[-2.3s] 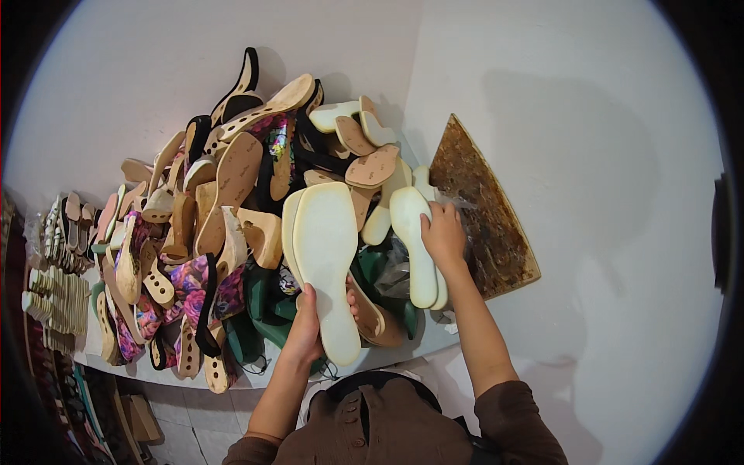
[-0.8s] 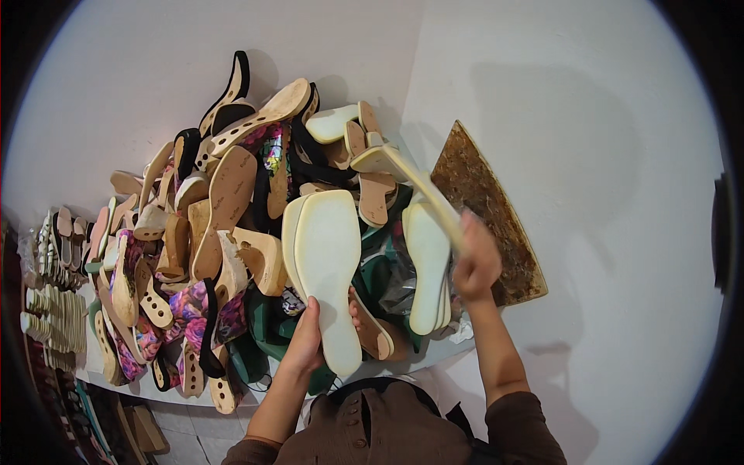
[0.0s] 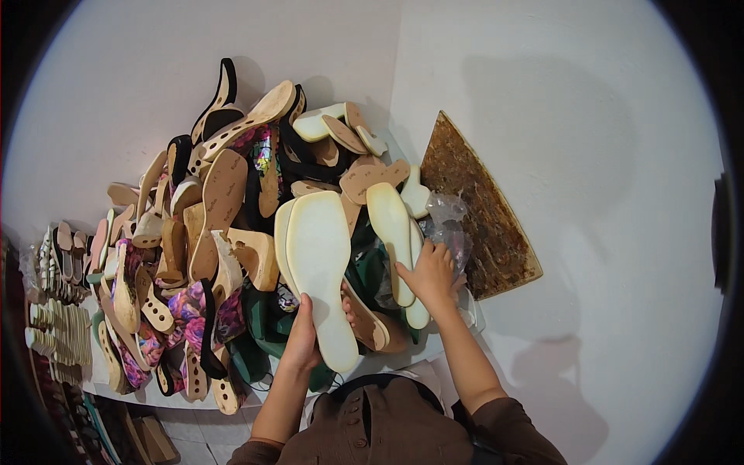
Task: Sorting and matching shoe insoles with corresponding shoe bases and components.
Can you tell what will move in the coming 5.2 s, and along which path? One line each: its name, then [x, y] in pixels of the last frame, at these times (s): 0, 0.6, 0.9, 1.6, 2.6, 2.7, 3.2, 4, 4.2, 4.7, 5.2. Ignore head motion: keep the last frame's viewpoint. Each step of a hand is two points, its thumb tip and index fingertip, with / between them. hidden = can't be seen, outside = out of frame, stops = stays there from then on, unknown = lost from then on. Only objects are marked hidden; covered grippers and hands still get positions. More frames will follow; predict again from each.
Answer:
stack of cream insoles: [317, 267] [312, 271] [306, 269] [227, 266] [122, 440] [115, 433] [84, 418] hidden [50, 387] [55, 388] [56, 389]
stack of yellow-edged cream insoles: [398, 246] [427, 206] [421, 213] [305, 251] [129, 417] [118, 411] [84, 400] hidden [32, 305] stops
left hand: [298, 288]/[344, 288] [297, 293]/[339, 291] [309, 300]/[333, 289] [281, 302]/[280, 287] [130, 437]/[129, 430] [121, 429]/[120, 423] [90, 421]/[85, 411] unknown
right hand: [401, 265]/[430, 239] [413, 248]/[447, 219] [411, 251]/[439, 223] [331, 309]/[330, 253] [143, 428]/[125, 402] [129, 421]/[114, 393] [90, 413]/[83, 398] unknown

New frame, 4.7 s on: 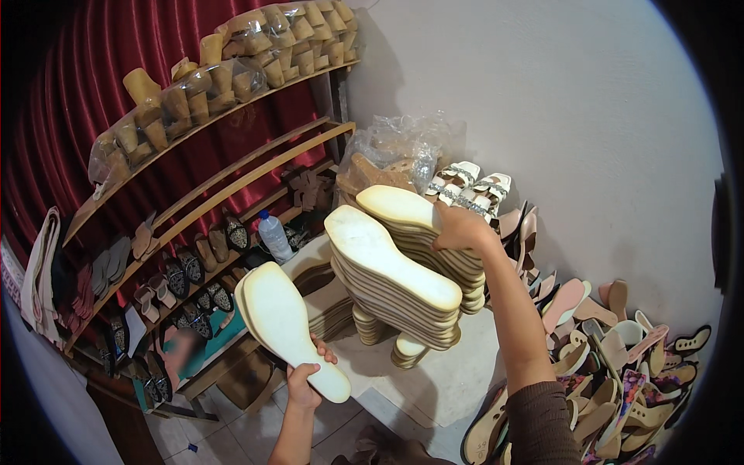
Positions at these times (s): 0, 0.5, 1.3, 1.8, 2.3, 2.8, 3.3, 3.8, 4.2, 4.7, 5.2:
stack of cream insoles: [286, 328] [288, 332] [291, 316] [325, 291] [383, 236] [382, 239] [381, 244] [391, 259] stops
stack of yellow-edged cream insoles: [413, 216] [413, 217] [426, 230] stops
left hand: [316, 368]/[313, 337] [317, 372]/[316, 341] [284, 341]/[319, 320] [259, 284]/[292, 255] [332, 209]/[323, 198] [332, 215]/[325, 201] [322, 221]/[318, 206] [357, 317]/[347, 292] [436, 419]/[436, 398] outside unknown
right hand: [435, 248]/[442, 210] [427, 250]/[445, 200] [335, 375]/[338, 321] [383, 345]/[380, 298] [420, 281]/[423, 244] [418, 284]/[424, 244] [422, 280]/[434, 241] [474, 336]/[477, 320] [475, 413]/[488, 397] outside unknown

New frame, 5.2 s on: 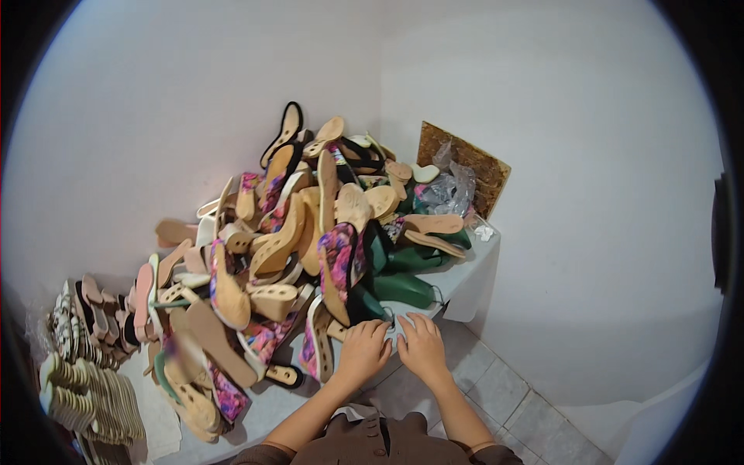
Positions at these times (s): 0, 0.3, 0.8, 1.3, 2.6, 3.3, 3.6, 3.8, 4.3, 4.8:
cream insole with tan underside: [425, 173] [425, 173] [425, 173] [422, 163] [381, 168] [383, 191] [383, 192] [387, 188] [382, 188] [376, 188]
cream insole with small mark: hidden [401, 167] [401, 167] [401, 167] [401, 167] [400, 170] [407, 137] [400, 171] [380, 185] [378, 193]
left hand: [390, 343]/[388, 325] [415, 292]/[414, 276] [431, 201]/[425, 191] [416, 188]/[409, 183] [391, 182]/[384, 182] [387, 195]/[375, 192] [374, 193]/[381, 193] [379, 186]/[385, 189] [387, 192]/[386, 194] [375, 197]/[384, 205]
right hand: [401, 337]/[401, 320] [423, 284]/[419, 268] [427, 191]/[421, 184] [420, 178]/[415, 175] [395, 150]/[386, 145] [405, 179]/[392, 170] [407, 133]/[401, 124] [394, 155]/[387, 150] [395, 205]/[383, 191] [417, 182]/[407, 173]

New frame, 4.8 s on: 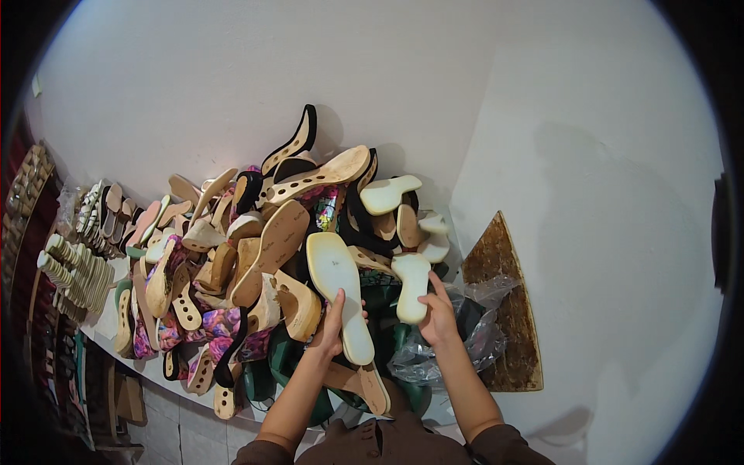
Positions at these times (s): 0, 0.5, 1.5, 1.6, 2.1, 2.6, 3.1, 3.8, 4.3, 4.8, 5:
cream insole with tan underside: [351, 280] [346, 275] [336, 282] [335, 280] [323, 294] hidden hidden [323, 284] stops
cream insole with tan underside: [412, 286] [379, 287] [350, 277] [347, 276] [334, 287] [335, 287] [336, 282] [342, 288] hidden hidden hidden
cream square-toed insole: [434, 248] [434, 248] [418, 230] [402, 243] [385, 279] [414, 265] [401, 243] [375, 279] [366, 292] stops
cream square-toed insole: hidden hidden hidden hidden [363, 263] [398, 228] [409, 197] [388, 228] [371, 236] [406, 260] [431, 258]
left hand: [342, 290]/[359, 299] [351, 289]/[372, 290] [361, 288]/[360, 285] [358, 284]/[351, 278] [351, 299]/[341, 291] [345, 296]/[344, 290] [332, 287]/[355, 284] [348, 297]/[355, 287] [367, 311]/[362, 296] [358, 313]/[365, 302] [353, 312]/[368, 302]
right hand: [420, 301]/[427, 274] [392, 331]/[387, 294] [430, 250]/[432, 228] [399, 263]/[403, 236] [397, 277]/[391, 246] [432, 276]/[432, 259] [420, 261]/[422, 242] [392, 299]/[398, 269] [389, 300]/[375, 289] [411, 283]/[407, 287] [436, 275]/[428, 280]

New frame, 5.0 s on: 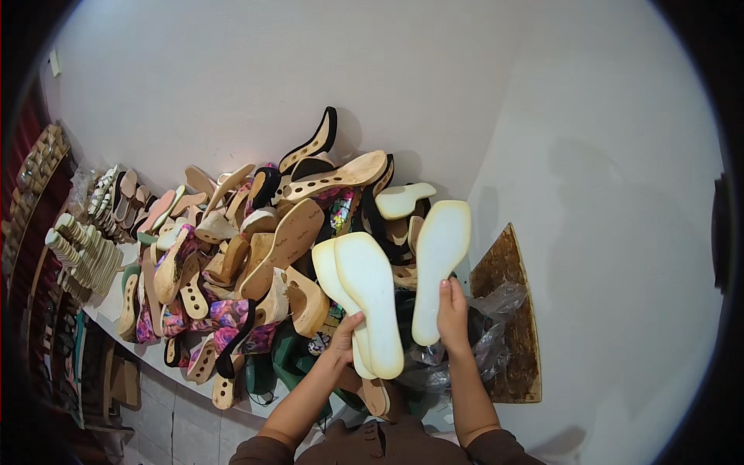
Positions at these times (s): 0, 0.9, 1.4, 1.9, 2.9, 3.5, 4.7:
cream insole with tan underside: [330, 279] [363, 297] [383, 308] [336, 301] [329, 301] [200, 357] [60, 328]
cream insole with small mark: hidden hidden [392, 308] [349, 297] hidden hidden hidden
cream insole with tan underside: hidden hidden [399, 308] [376, 297] hidden hidden hidden
cream square-toed insole: [371, 298] [376, 304] [409, 305] [414, 291] [368, 315] [222, 349] [61, 317]
cream square-toed insole: [439, 265] [411, 284] [422, 301] [438, 310] [418, 312] [244, 352] [58, 305]
left hand: [359, 314]/[374, 304] [389, 322]/[387, 305] [404, 322]/[388, 298] [375, 321]/[373, 309] [374, 334]/[374, 318] [250, 372]/[249, 353] [68, 316]/[71, 315]
right hand: [443, 281]/[435, 287] [420, 296]/[407, 303] [418, 313]/[408, 304] [412, 324]/[422, 301] [419, 323]/[409, 312] [256, 376]/[270, 341] [68, 316]/[64, 307]

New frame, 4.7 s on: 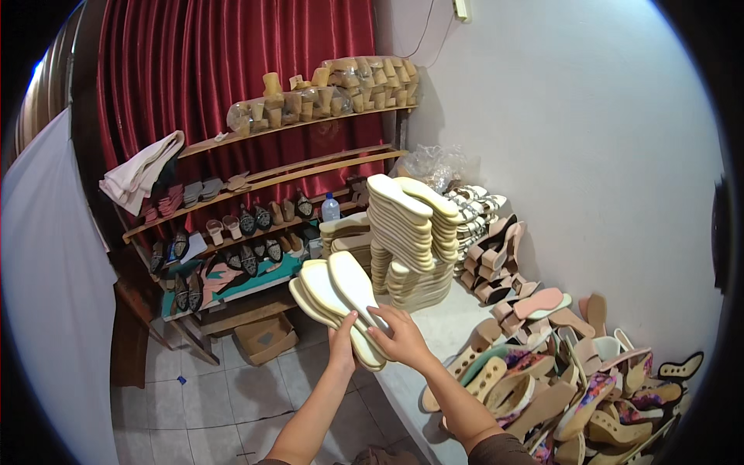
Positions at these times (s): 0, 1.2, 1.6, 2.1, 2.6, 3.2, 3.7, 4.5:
cream insole with tan underside: [308, 305] [306, 230] [306, 232] [307, 234] [308, 236] [416, 164] hidden hidden
cream insole with small mark: hidden hidden hidden [318, 230] [317, 234] [418, 159] hidden hidden
cream insole with tan underside: hidden hidden hidden [326, 227] [325, 233] [420, 154] hidden hidden
cream square-toed insole: [328, 296] [331, 230] [333, 232] [337, 222] [333, 232] [417, 144] [421, 175] [418, 179]
cream square-toed insole: [358, 296] [394, 190] stops
left hand: [353, 315]/[346, 307] [332, 233]/[333, 233] [336, 238]/[338, 237] [315, 242]/[339, 238] [315, 244]/[331, 238] [328, 168]/[336, 161] [346, 212]/[341, 205] [368, 207]/[367, 192]
right hand: [372, 331]/[371, 310] [402, 205]/[401, 194] [353, 232]/[371, 207] [334, 264]/[355, 229] [328, 266]/[347, 237] [426, 180]/[442, 154] [435, 201]/[443, 185] [426, 203]/[440, 185]

